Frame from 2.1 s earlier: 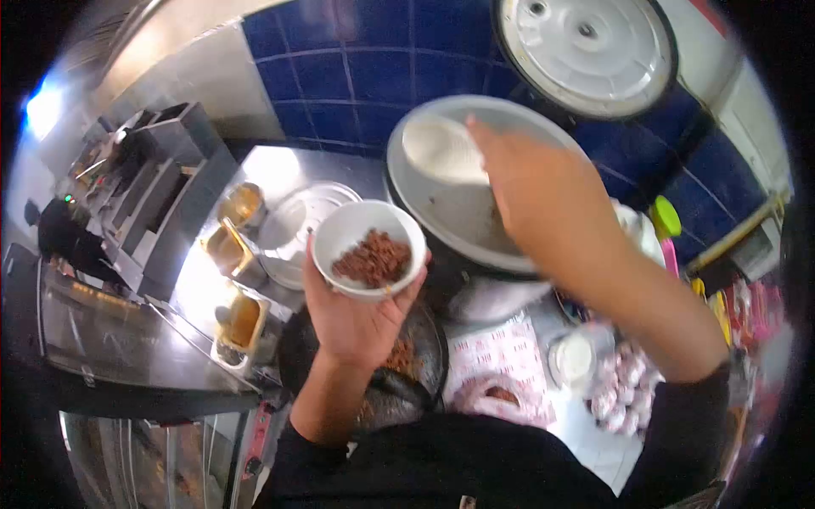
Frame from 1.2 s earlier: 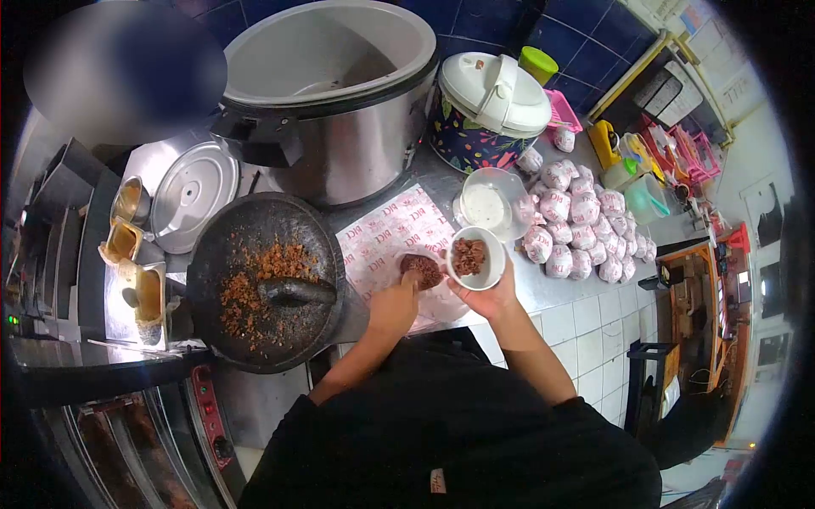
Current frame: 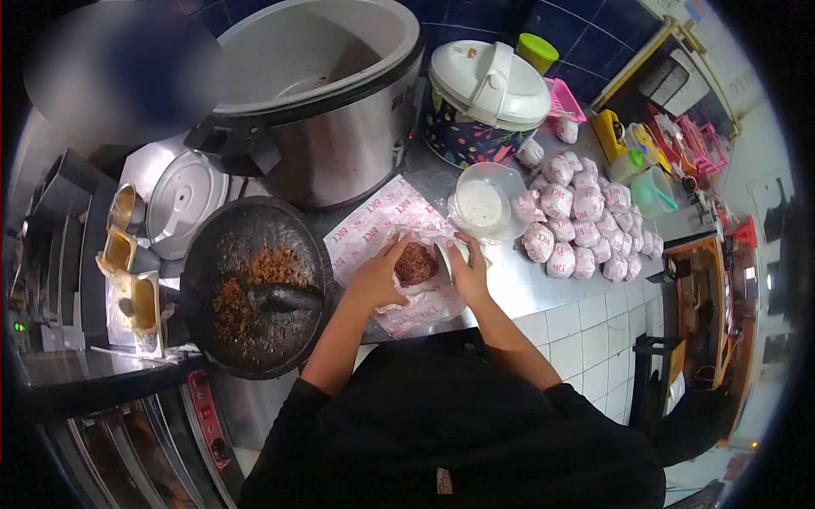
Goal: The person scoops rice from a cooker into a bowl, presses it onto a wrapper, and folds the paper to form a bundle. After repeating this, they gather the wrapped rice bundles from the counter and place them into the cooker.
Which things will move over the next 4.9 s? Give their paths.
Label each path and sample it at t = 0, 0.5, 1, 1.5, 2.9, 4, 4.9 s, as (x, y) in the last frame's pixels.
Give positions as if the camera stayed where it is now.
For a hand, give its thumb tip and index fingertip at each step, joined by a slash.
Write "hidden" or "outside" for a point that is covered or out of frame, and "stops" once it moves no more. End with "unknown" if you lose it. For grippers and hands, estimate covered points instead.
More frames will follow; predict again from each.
small white bowl: (442, 262) (400, 263) (409, 269) (407, 261) (495, 186) stops
printed paper wrapper with rice: (415, 274) (397, 281) (397, 270) (400, 269) (414, 298) (418, 293) (416, 284)
left hand: (402, 301)/(407, 230) (381, 279)/(377, 254) (385, 300)/(368, 279) (436, 329)/(427, 300) (377, 295)/(370, 284) (421, 304)/(407, 284) (382, 274)/(377, 268)
right hand: (445, 244)/(448, 241) (392, 271)/(400, 230) (386, 270)/(393, 245) (387, 271)/(392, 241) (442, 270)/(444, 262) (440, 298)/(428, 280) (425, 261)/(424, 254)

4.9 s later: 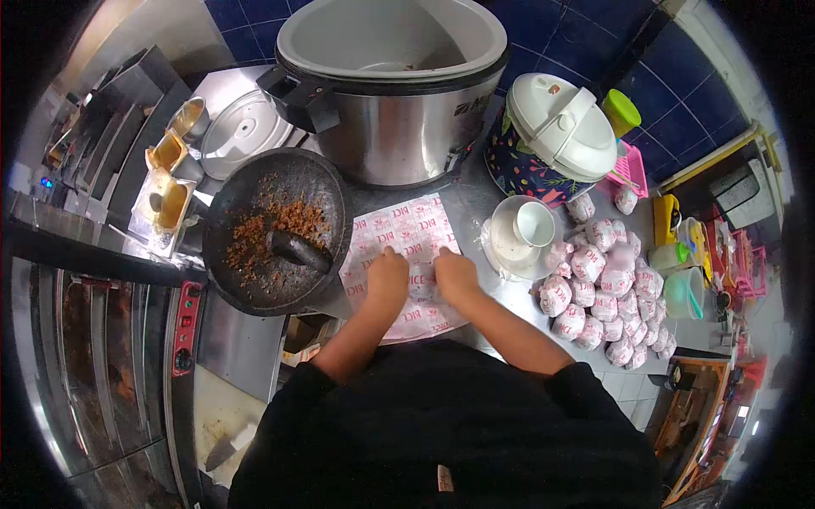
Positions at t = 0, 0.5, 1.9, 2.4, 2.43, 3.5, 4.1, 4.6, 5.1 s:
white rice paddle: hidden hidden hidden hidden hidden (343, 90) (343, 98) outside (642, 222)
printed paper wrapper with rice: (422, 286) (415, 284) (540, 272) (526, 264) (516, 276) (281, 165) (282, 184) (193, 131) (353, 72)
wrapped rice bundle: hidden hidden hidden (643, 275) (643, 275) (407, 81) (398, 124) stops
left hand: (396, 265)/(393, 258) (405, 301)/(399, 281) (532, 263)/(544, 244) (518, 229)/(533, 241) (517, 252)/(524, 263) (252, 147)/(308, 155) (260, 159)/(301, 178) (158, 124)/(177, 109) (358, 79)/(359, 60)
right hand: (440, 269)/(442, 263) (435, 301)/(434, 277) (531, 287)/(541, 247) (615, 260)/(635, 254) (616, 263)/(638, 257) (415, 90)/(398, 89) (353, 92)/(328, 94) outside (638, 245)/(642, 233)

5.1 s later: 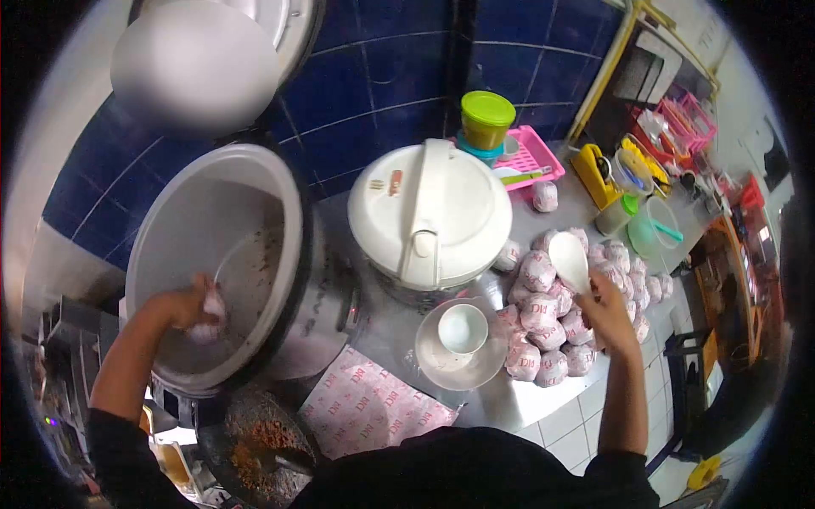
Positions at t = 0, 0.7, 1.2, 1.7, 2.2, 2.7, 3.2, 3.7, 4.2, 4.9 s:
white rice paddle: (572, 267) (526, 211) (528, 240) hidden hidden hidden hidden hidden hidden hidden
printed paper wrapper with rice: (206, 316) (221, 326) (230, 332) (241, 343) stops
wrapped rice bundle: hidden hidden (533, 275) (499, 220) (217, 323) stops
wrapped rice bundle: hidden hidden hidden hidden hidden hidden (535, 301) (209, 274) (293, 305) (293, 305)
left hand: (214, 319)/(205, 289) (241, 355)/(245, 329) (219, 326)/(237, 313) (126, 288)/(121, 262) (184, 406)/(173, 398) (172, 410)/(178, 407) (178, 412)/(180, 410) (190, 426)/(186, 421) (178, 414)/(177, 410) (180, 423)/(179, 413)
right hand: (578, 296)/(578, 273) (537, 224)/(538, 204) (531, 285)/(526, 254) (498, 270)/(480, 170) (210, 325)/(212, 308) (201, 266)/(208, 219) (535, 331)/(520, 299) (212, 300)/(198, 270) (262, 318)/(258, 307) (271, 342)/(271, 327)

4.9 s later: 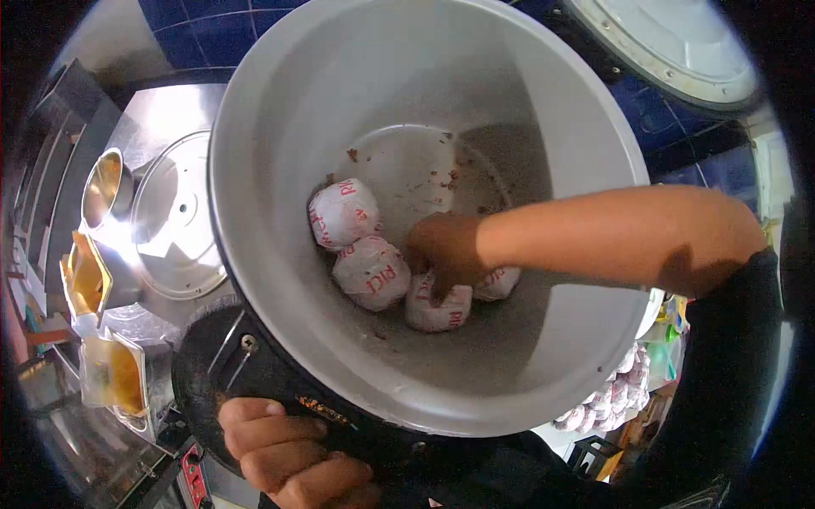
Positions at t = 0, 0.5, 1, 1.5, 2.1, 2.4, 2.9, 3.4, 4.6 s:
wrapped rice bundle: (568, 402) (568, 402) (558, 410) (638, 207) (508, 222) stops
wrapped rice bundle: hidden hidden hidden hidden hidden (666, 397) (580, 386) (701, 214) (492, 173)
left hand: (375, 495)/(340, 458) (483, 449)/(436, 416) (507, 449)/(462, 420) (402, 474)/(353, 441) (392, 493)/(340, 454) (413, 462)/(361, 431) (396, 457)/(353, 430) (364, 466)/(327, 446) (354, 454)/(320, 422)
right hand: (440, 300)/(433, 273) (663, 369)/(668, 354) (556, 429)/(554, 424) (648, 270)/(619, 193) (510, 200)/(496, 180) (732, 316)/(743, 298) (579, 393)/(590, 378) (696, 256)/(694, 159) (557, 412)/(573, 399)

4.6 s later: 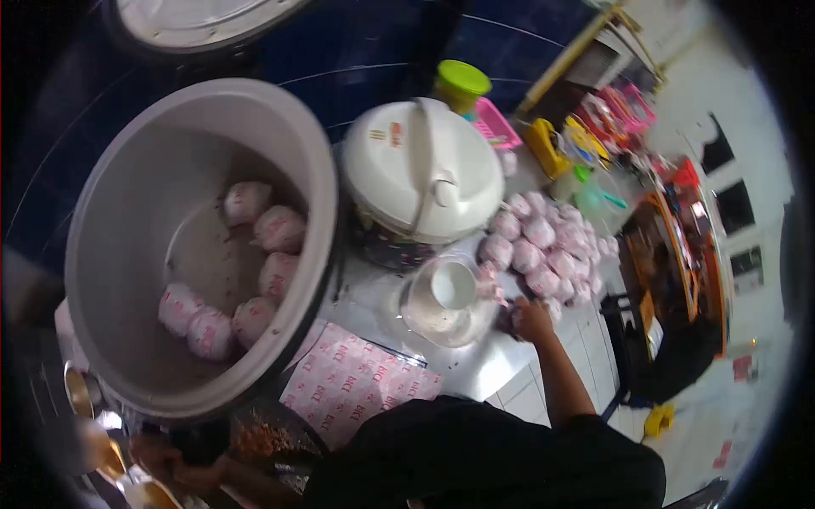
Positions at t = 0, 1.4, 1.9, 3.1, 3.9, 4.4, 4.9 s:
wrapped rice bundle: (514, 319) (205, 202) stops
wrapped rice bundle: (548, 310) (548, 310) (541, 307) (173, 239) stops
wrapped rice bundle: hidden hidden (542, 280) hidden (541, 297) (170, 145) (146, 274)
left hand: (170, 445)/(166, 437) (181, 465)/(177, 446) (169, 454)/(172, 447) (195, 456)/(187, 449) (167, 458)/(173, 445) (175, 454)/(175, 448) (195, 459)/(187, 451)
right hand: (512, 323)/(520, 301) (361, 39)/outside (535, 299)/(549, 290) (135, 240)/(116, 242) (530, 305)/(535, 285) (145, 194)/(150, 89) (153, 274)/(141, 255)

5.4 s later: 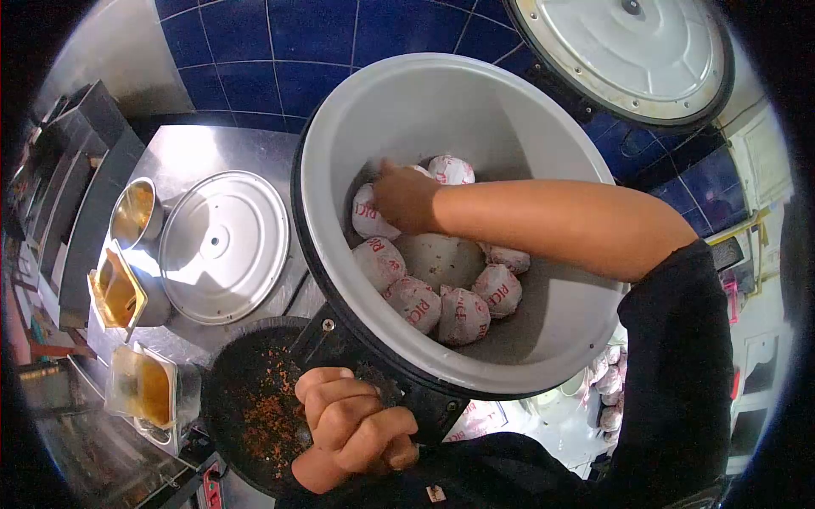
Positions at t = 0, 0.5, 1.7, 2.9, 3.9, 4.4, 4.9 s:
wrapped rice bundle: hidden hidden hidden (668, 410) (443, 263) stops
left hand: (424, 426)/(407, 415) (430, 431)/(398, 420) (398, 439)/(362, 403) (414, 435)/(390, 416) (427, 430)/(394, 414) (378, 428)/(358, 390) (418, 441)/(383, 413)
right hand: (389, 213)/(387, 191) (389, 212)/(378, 204) (767, 298)/(775, 250) (682, 420)/(681, 396) (448, 256)/(430, 234) (606, 405)/(625, 391) (707, 381)/(701, 353)

